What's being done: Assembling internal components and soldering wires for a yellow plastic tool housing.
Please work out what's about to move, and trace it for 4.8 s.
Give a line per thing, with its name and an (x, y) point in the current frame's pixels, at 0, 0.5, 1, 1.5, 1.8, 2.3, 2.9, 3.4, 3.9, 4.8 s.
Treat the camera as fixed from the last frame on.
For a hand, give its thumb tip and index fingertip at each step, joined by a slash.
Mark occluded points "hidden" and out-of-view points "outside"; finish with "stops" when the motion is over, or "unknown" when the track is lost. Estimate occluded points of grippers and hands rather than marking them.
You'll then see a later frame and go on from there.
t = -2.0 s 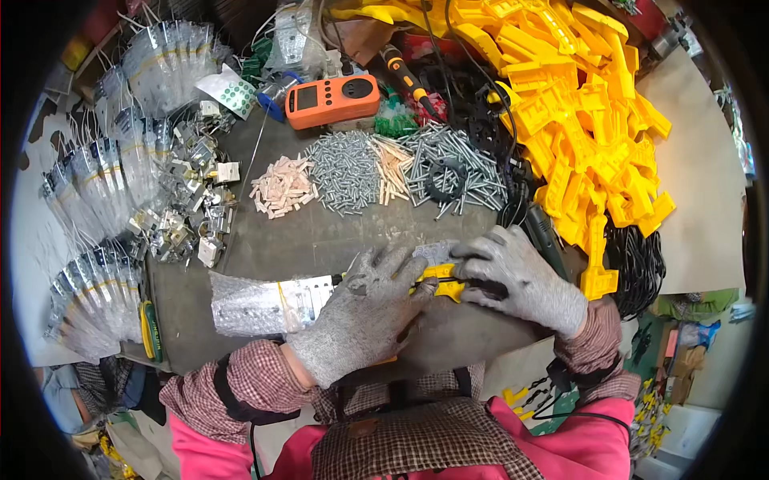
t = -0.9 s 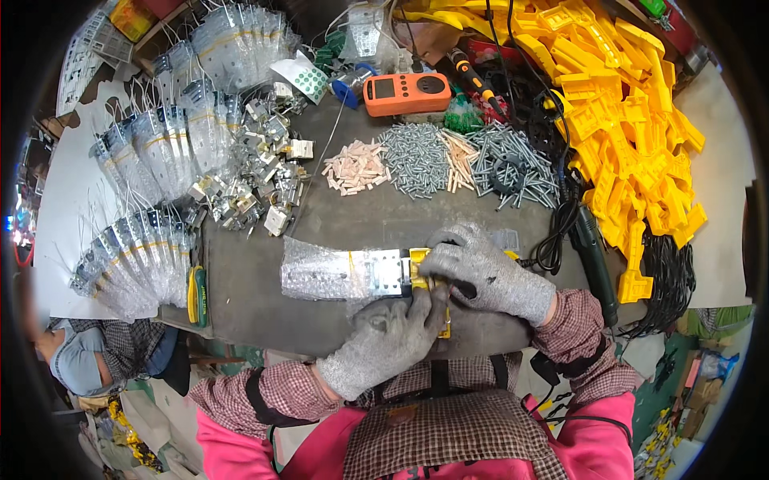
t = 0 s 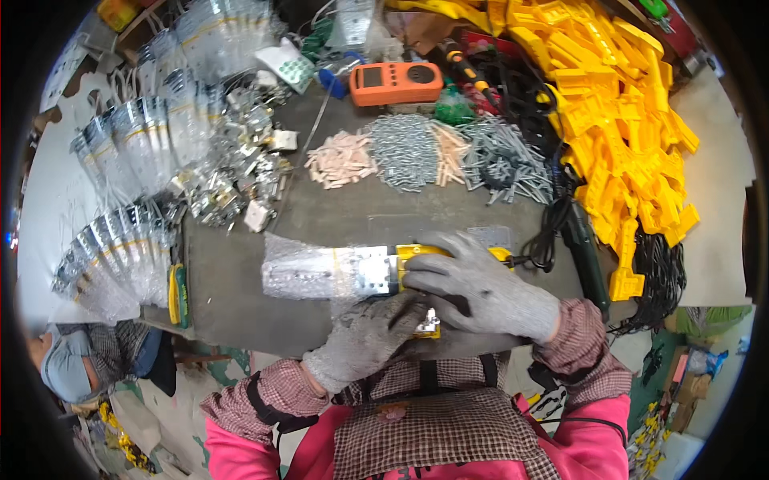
corded yellow tool body with bubble-wrapped metal plate: (394, 270) (384, 267) (382, 269) (375, 273) (377, 272) (376, 273) (376, 275) (384, 272) stops
yellow plastic housing cover: hidden hidden hidden hidden hidden hidden hidden (652, 120) (698, 127) (492, 246)
yellow plastic housing half: (625, 264) (621, 255) (656, 148) hidden hidden hidden hidden hidden hidden hidden
left hand: (413, 340)/(417, 307) (407, 344)/(406, 306) (407, 345)/(403, 310) (396, 340)/(404, 305) (398, 339)/(404, 304) (397, 343)/(403, 308) (404, 347)/(403, 312) (409, 348)/(416, 311) (415, 343)/(414, 314) (420, 340)/(416, 311)
right hand: (432, 304)/(410, 281) (621, 255)/(638, 238) (660, 142)/(664, 124) (604, 67)/(615, 68) (642, 61)/(644, 54) (630, 46)/(631, 24) (556, 51)/(556, 39) (663, 114)/(660, 81) (680, 135)/(682, 124) (473, 257)/(478, 208)

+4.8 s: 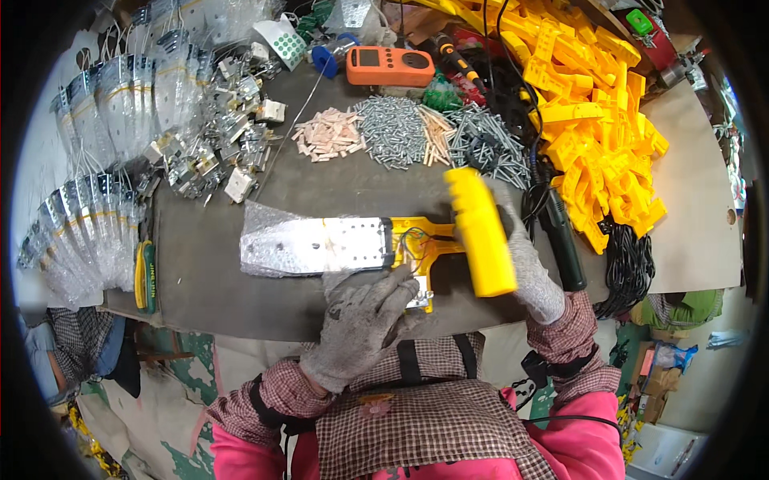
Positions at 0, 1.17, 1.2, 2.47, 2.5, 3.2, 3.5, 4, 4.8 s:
corded yellow tool body with bubble-wrapped metal plate: (388, 242) (349, 249) (349, 249) (349, 249) (392, 245) (375, 238) (373, 242) (375, 249) (356, 239)
yellow plastic housing cover: (479, 232) (427, 229) (427, 230) (421, 241) (420, 242) (417, 239) (418, 242) (419, 251) (392, 304)
left hand: (413, 321)/(413, 288) (456, 312)/(459, 235) (482, 297)/(483, 221) (391, 291)/(409, 268) (390, 305)/(412, 280) (380, 304)/(407, 276) (395, 130)/(392, 111) (409, 146)/(413, 134) (493, 234)/(507, 215)
right hand: (469, 236)/(475, 189) (440, 225)/(441, 208) (442, 230)/(444, 210) (449, 313)/(439, 303) (448, 317)/(437, 306) (440, 276)/(440, 268) (403, 117)/(400, 105) (495, 224)/(497, 207) (487, 265)/(493, 252)

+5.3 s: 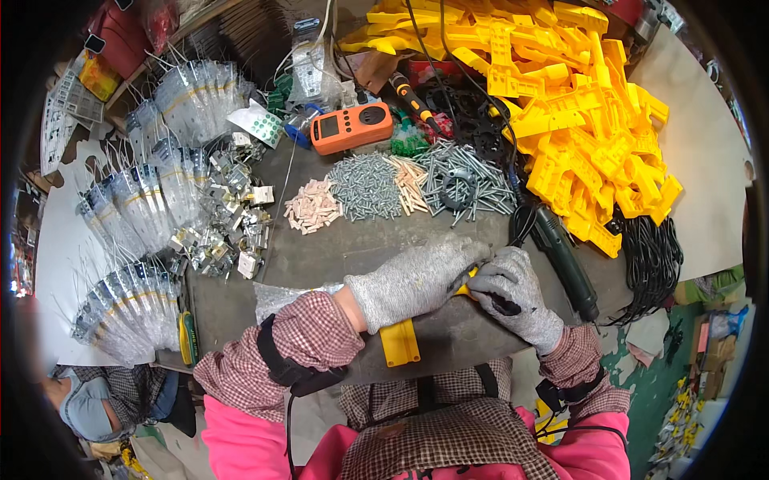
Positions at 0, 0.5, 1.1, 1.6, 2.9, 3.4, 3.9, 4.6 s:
yellow plastic housing cover: (401, 332) (403, 315) (404, 297) (403, 297) (405, 298) (405, 297) (405, 297) (405, 311)
left hand: (467, 281)/(484, 254) (466, 274)/(479, 246) (402, 234)/(415, 214) (382, 208)/(388, 197) (368, 298)/(395, 265) (454, 227)/(465, 221) (426, 240)/(436, 224) (401, 290)/(423, 266)
right hand: (474, 295)/(474, 288) (474, 294)/(476, 289) (470, 296)/(467, 283) (465, 304)/(463, 273) (474, 297)/(471, 271) (490, 190)/(483, 182) (480, 334)/(480, 328) (439, 319)/(424, 302)

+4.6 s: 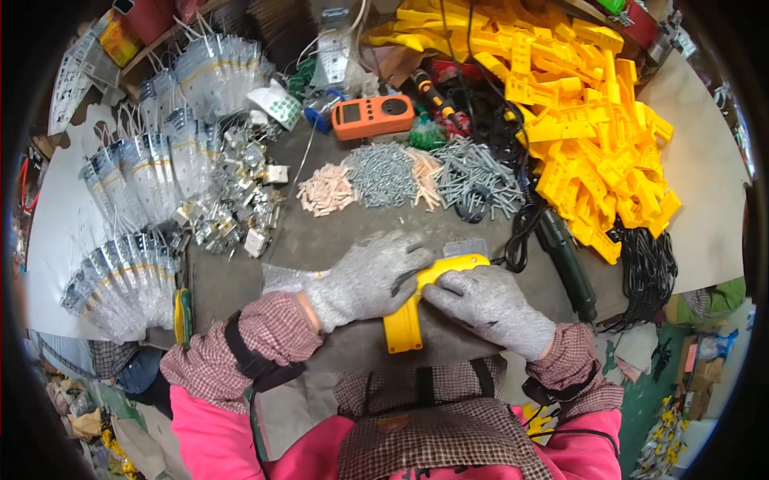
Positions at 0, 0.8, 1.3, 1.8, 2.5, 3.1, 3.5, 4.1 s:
corded yellow tool body with bubble-wrapped metal plate: (375, 300) (361, 288) (370, 283) (371, 287) (371, 285) (374, 293) (380, 274) (383, 278)
yellow plastic housing cover: (412, 300) (431, 281) (440, 280) (454, 279) (457, 278) (462, 280) (436, 314) (438, 320)
dark green electric screwdriver: (565, 264) (592, 224) (590, 195) (570, 235) (579, 223) (544, 221) (434, 387) (413, 405)
left hand: (410, 279)/(433, 255) (436, 295)/(449, 252) (451, 290)/(467, 245) (448, 291)/(476, 245) (450, 292)/(470, 247) (452, 286)/(463, 253) (459, 276)/(456, 255) (469, 280)/(465, 263)
right hand: (446, 309)/(432, 292) (599, 224)/(589, 219) (627, 192)/(575, 142) (602, 283)/(560, 198) (613, 270)/(569, 184) (559, 260)/(521, 194) (455, 415)/(442, 374) (457, 446)/(422, 332)

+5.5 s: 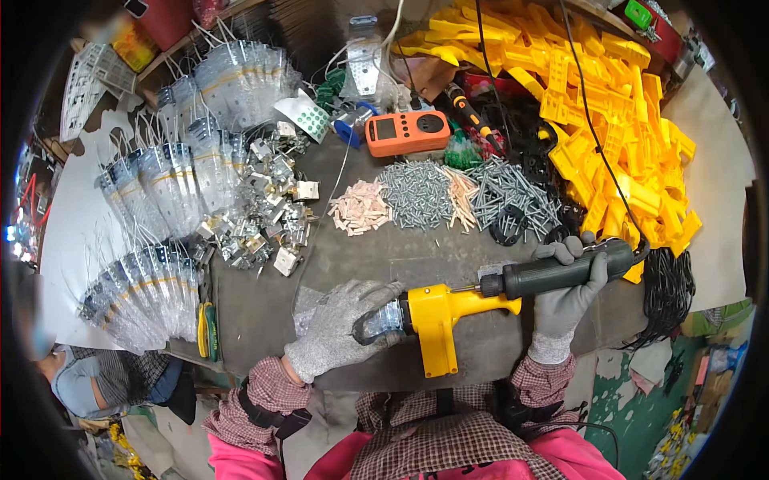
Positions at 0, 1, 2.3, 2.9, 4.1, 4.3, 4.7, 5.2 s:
corded yellow tool body with bubble-wrapped metal plate: (406, 316) (407, 313) (404, 308) (403, 308) (403, 300) (401, 296) (416, 309) (402, 313)
yellow plastic housing cover: (445, 313) (444, 311) (440, 303) (439, 306) (440, 312) (437, 315) (448, 338) (440, 312)
dark green electric screwdriver: (559, 271) (544, 271) (555, 294) (552, 294) (432, 261) (451, 248) (487, 264) (582, 244)
white sheet of round green stickers: (304, 115) (304, 115) (304, 115) (304, 115) (304, 115) (304, 115) (304, 115) (346, 154)
left hand: (396, 340)/(397, 287) (400, 348)/(383, 323) (395, 334)/(385, 303) (401, 341)/(388, 312) (434, 311)/(433, 278) (432, 309)/(430, 286) (429, 311)/(434, 285) (317, 106)/(304, 82)
right hand: (602, 257)/(592, 238) (605, 258)/(589, 244) (610, 281)/(598, 261) (610, 282)/(595, 268) (486, 322)/(434, 223) (484, 310)/(431, 265) (414, 325)/(418, 256) (563, 282)/(588, 222)

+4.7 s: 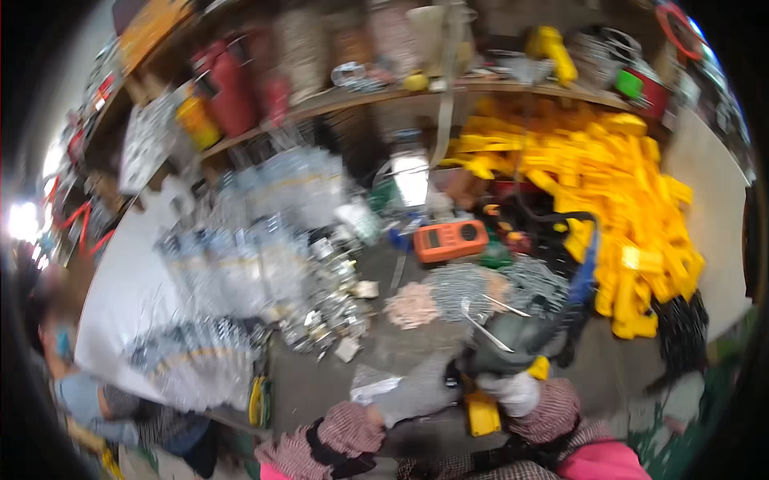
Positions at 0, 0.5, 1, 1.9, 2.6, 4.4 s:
corded yellow tool body with bubble-wrapped metal plate: (457, 384) (446, 388) (446, 388) (446, 388) (443, 388) outside
yellow plastic housing cover: (483, 404) (476, 385) (476, 385) (476, 385) (475, 382) outside
dark green electric screwdriver: (511, 342) (581, 315) (613, 359) (613, 359) (613, 359) hidden
white sheet of round green stickers: (358, 220) (399, 261) (464, 326) (406, 292) (379, 317) (379, 317)
left hand: (466, 387)/(469, 366) (363, 217)/(352, 194) (443, 318)/(448, 261) (421, 333)/(409, 315) (434, 416)/(430, 365) unknown
right hand: (458, 394)/(458, 343) (575, 347)/(589, 295) (502, 329)/(506, 267) (439, 327)/(433, 312) (502, 382)/(504, 373) unknown

